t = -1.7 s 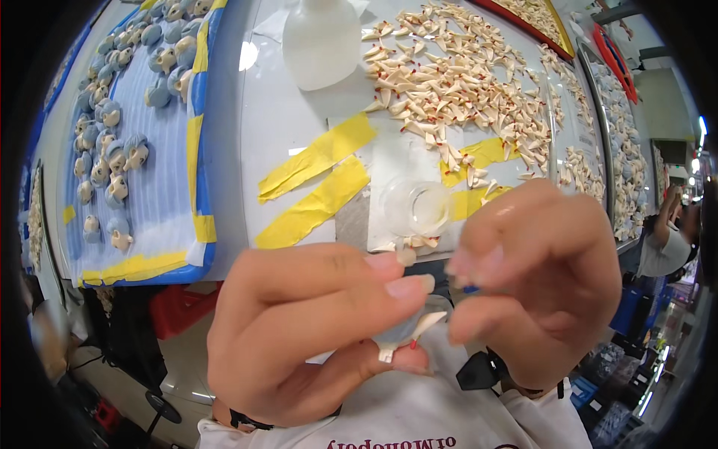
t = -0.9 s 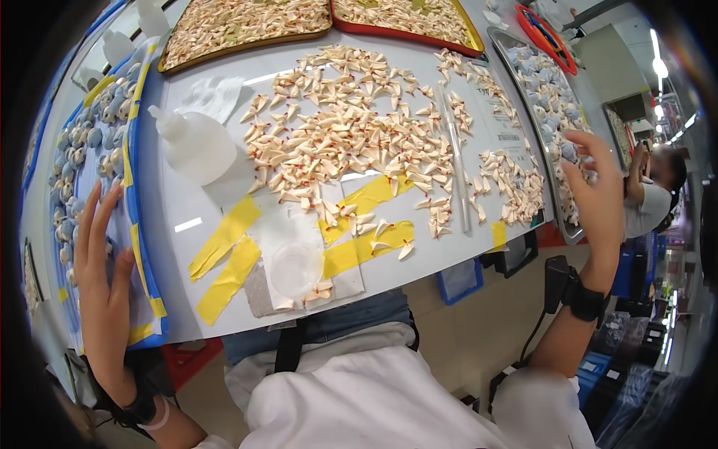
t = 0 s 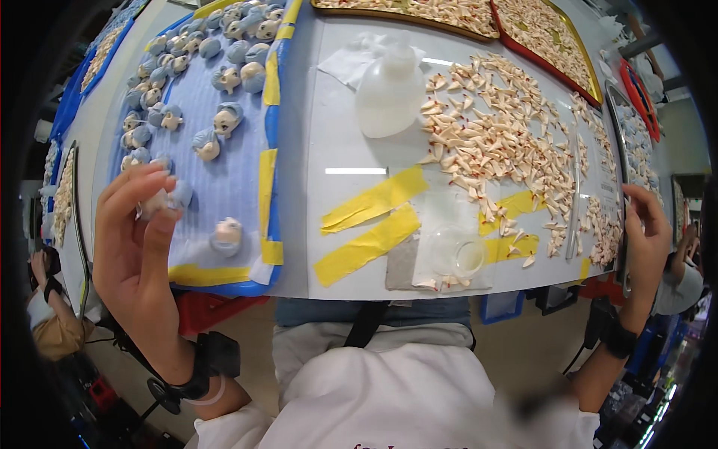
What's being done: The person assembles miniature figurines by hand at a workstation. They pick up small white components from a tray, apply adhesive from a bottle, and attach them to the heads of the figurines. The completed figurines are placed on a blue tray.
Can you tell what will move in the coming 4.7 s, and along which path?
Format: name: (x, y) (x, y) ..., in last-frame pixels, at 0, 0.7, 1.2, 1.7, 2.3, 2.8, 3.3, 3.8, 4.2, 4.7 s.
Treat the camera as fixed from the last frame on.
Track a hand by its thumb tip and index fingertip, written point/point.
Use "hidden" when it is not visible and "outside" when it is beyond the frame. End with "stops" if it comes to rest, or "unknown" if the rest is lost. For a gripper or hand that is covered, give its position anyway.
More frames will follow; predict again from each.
blue-haired figurine head: (166, 198) (347, 308) (372, 322) (355, 320) (366, 359) (410, 345) (428, 360) (430, 354) (418, 349) hidden
small white red-tipped ear piece: hidden (614, 220) (555, 230) (509, 239) (486, 262) (530, 308) (445, 373) (449, 359) (430, 359) hidden
left hand: (165, 209)/(157, 178) (353, 373)/(340, 325) (396, 377)/(374, 302) (343, 338)/(361, 268) (391, 378)/(388, 349) (409, 396)/(413, 329) (436, 383)/(426, 328) (442, 392)/(426, 317) (433, 388)/(418, 324) (430, 389)/(437, 354)
right hand: (630, 209)/(628, 195) (621, 228)/(624, 218) (562, 230)/(575, 216) (512, 249)/(525, 231) (504, 264)/(516, 248) (525, 305)/(550, 289) (475, 351)/(474, 361) (484, 349)/(484, 380) (549, 374)/(568, 381) (576, 202)/(590, 199)

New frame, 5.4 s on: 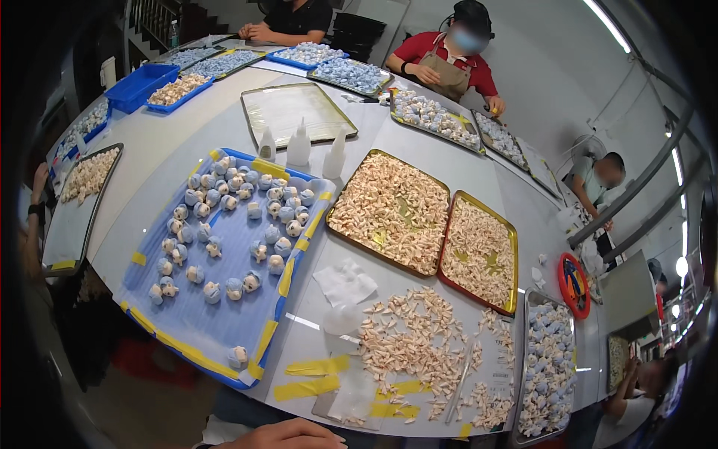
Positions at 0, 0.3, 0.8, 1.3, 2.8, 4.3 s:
blue-haired figurine head: hidden hidden hidden (304, 435) (266, 419) (269, 418)
left hand: outside/(338, 447) outside/(333, 444) outside/(330, 444) outside/(311, 430) (270, 440)/(269, 406) (273, 433)/(264, 401)
right hand: (478, 370)/(486, 368) (487, 370)/(495, 366) (499, 373)/(506, 368) (510, 377)/(518, 370) outside (335, 406)/(337, 393)

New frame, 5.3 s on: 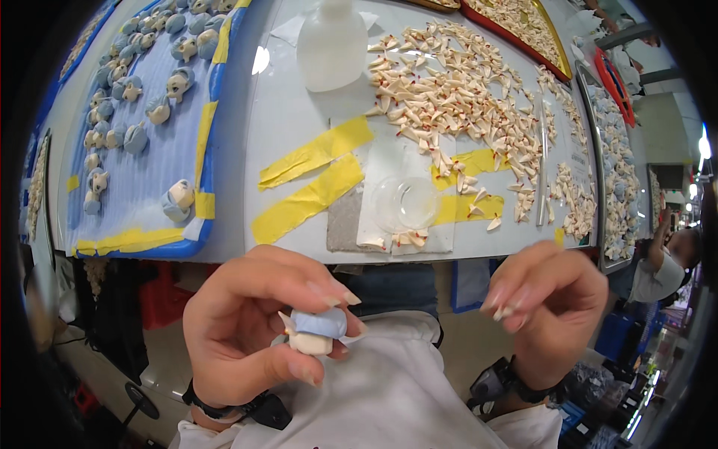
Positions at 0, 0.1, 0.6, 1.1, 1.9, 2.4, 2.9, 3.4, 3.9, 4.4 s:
blue-haired figurine head: (315, 329) (320, 336) (318, 306) (347, 293) (371, 317) (556, 258) hidden hidden hidden hidden
blue-haired figurine head: hidden hidden hidden hidden hidden hidden hidden hidden (131, 188) (288, 294)
small white red-tipped ear piece: (501, 312) (511, 266) (426, 200) (468, 252) (396, 318) hidden hidden hidden hidden hidden
left hand: (328, 392)/(318, 303) (332, 376)/(318, 301) (336, 393)/(304, 326) (363, 336)/(332, 248) (380, 360)/(357, 277) (331, 343)/(281, 279) unknown
right hand: (496, 316)/(518, 300) (508, 270)/(531, 259) (459, 211)/(459, 197) (448, 264)/(486, 244) (408, 322)/(423, 314) (576, 271)/(585, 225) (634, 204)/(640, 191) (585, 195)/(586, 189) (596, 189)/(595, 174) (601, 210)/(606, 197)

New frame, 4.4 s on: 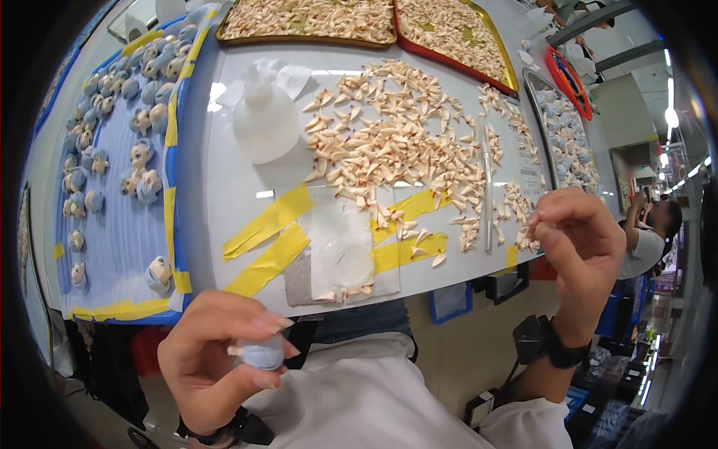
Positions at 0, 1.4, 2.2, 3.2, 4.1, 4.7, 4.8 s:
blue-haired figurine head: (260, 352) (284, 347) (280, 353) (238, 345) (281, 357) (271, 367) (272, 368)
small white red-tipped ear piece: (540, 229) (356, 377) (301, 362) (250, 353) (298, 365) (288, 370) (291, 371)
small white red-tipped ear piece: hidden hidden hidden (479, 178) (549, 293) (505, 232) (498, 231)
left hand: (283, 386)/(260, 332) (309, 391)/(277, 316) (315, 377)/(268, 326) (286, 375)/(226, 318) (325, 386)/(277, 330) (301, 387)/(267, 332) (302, 388)/(273, 338)
right hand: (545, 231)/(548, 218) (354, 371)/(376, 361) (432, 265)/(455, 240) (495, 175)/(493, 166) (563, 298)/(554, 272) (505, 245)/(523, 222) (494, 241)/(516, 218)

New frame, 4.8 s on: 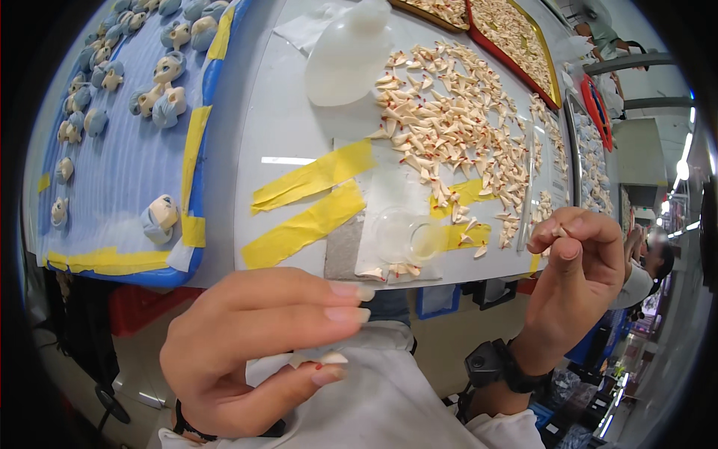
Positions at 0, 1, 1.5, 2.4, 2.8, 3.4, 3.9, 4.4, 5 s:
blue-haired figurine head: (307, 352) (349, 352) (347, 349) (410, 352) (596, 233) hidden hidden hidden hidden
blue-haired figurine head: (160, 219) (160, 219) (160, 219) (160, 219) (160, 219) (160, 219) (158, 217) (148, 237) (238, 329)
small white red-tipped ear piece: (561, 231) (434, 243) (410, 365) (425, 350) hidden hidden hidden hidden hidden
left hand: (333, 377)/(325, 316) (371, 377)/(365, 348) (376, 402)/(325, 320) (418, 388)/(397, 348) (163, 276)/(137, 222) (112, 238)/(127, 214) (139, 240)/(149, 201) (175, 294)/(134, 237) (284, 376)/(247, 273)
right hand: (560, 239)/(574, 223) (454, 254)/(463, 244) (396, 363)/(437, 353) (409, 405)/(413, 317) (598, 238)/(599, 224) (580, 225)/(585, 214) (563, 212)/(567, 208) (580, 255)/(586, 248) (568, 259)/(584, 249)

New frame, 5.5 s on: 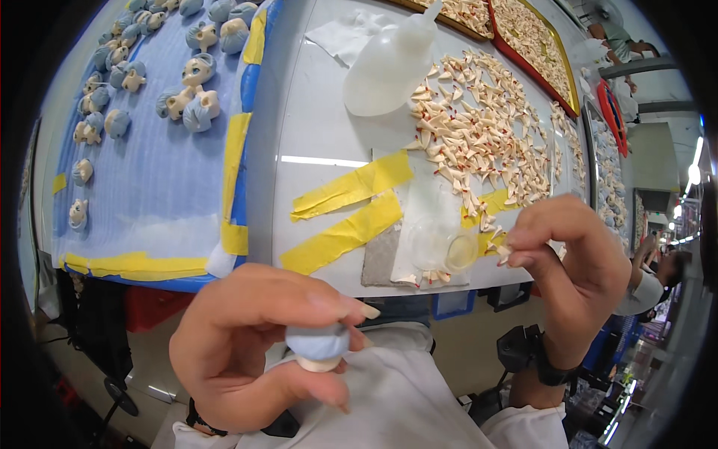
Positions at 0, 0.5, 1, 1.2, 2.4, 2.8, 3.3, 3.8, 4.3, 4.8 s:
blue-haired figurine head: (317, 343) (338, 329) (376, 344) (396, 364) (394, 330) (397, 337) (391, 342) (383, 343) (381, 339) (371, 336)
small white red-tipped ear piece: (504, 253) (460, 260) (429, 389) (426, 383) (402, 344) (407, 346) (396, 356) (384, 356) (389, 353) (368, 348)
small white red-tipped ear piece: hidden hidden hidden hidden hidden (513, 192) (555, 193) (555, 236) (558, 239) (555, 257)
left hand: (357, 412)/(319, 314) (367, 363)/(354, 307) (392, 380)/(375, 316) (407, 389)/(393, 335) (416, 372)/(401, 300) (417, 374)/(409, 302) (408, 382)/(399, 312) (410, 388)/(386, 314) (420, 396)/(376, 303) (392, 392)/(364, 305)
right hand: (518, 249)/(527, 237) (491, 250)/(496, 237) (417, 382)/(462, 361) (407, 368)/(452, 358) (533, 212)/(535, 197) (527, 201)/(533, 196) (571, 221)/(569, 200) (569, 247)/(558, 220) (560, 249)/(561, 227) (568, 271)/(560, 248)

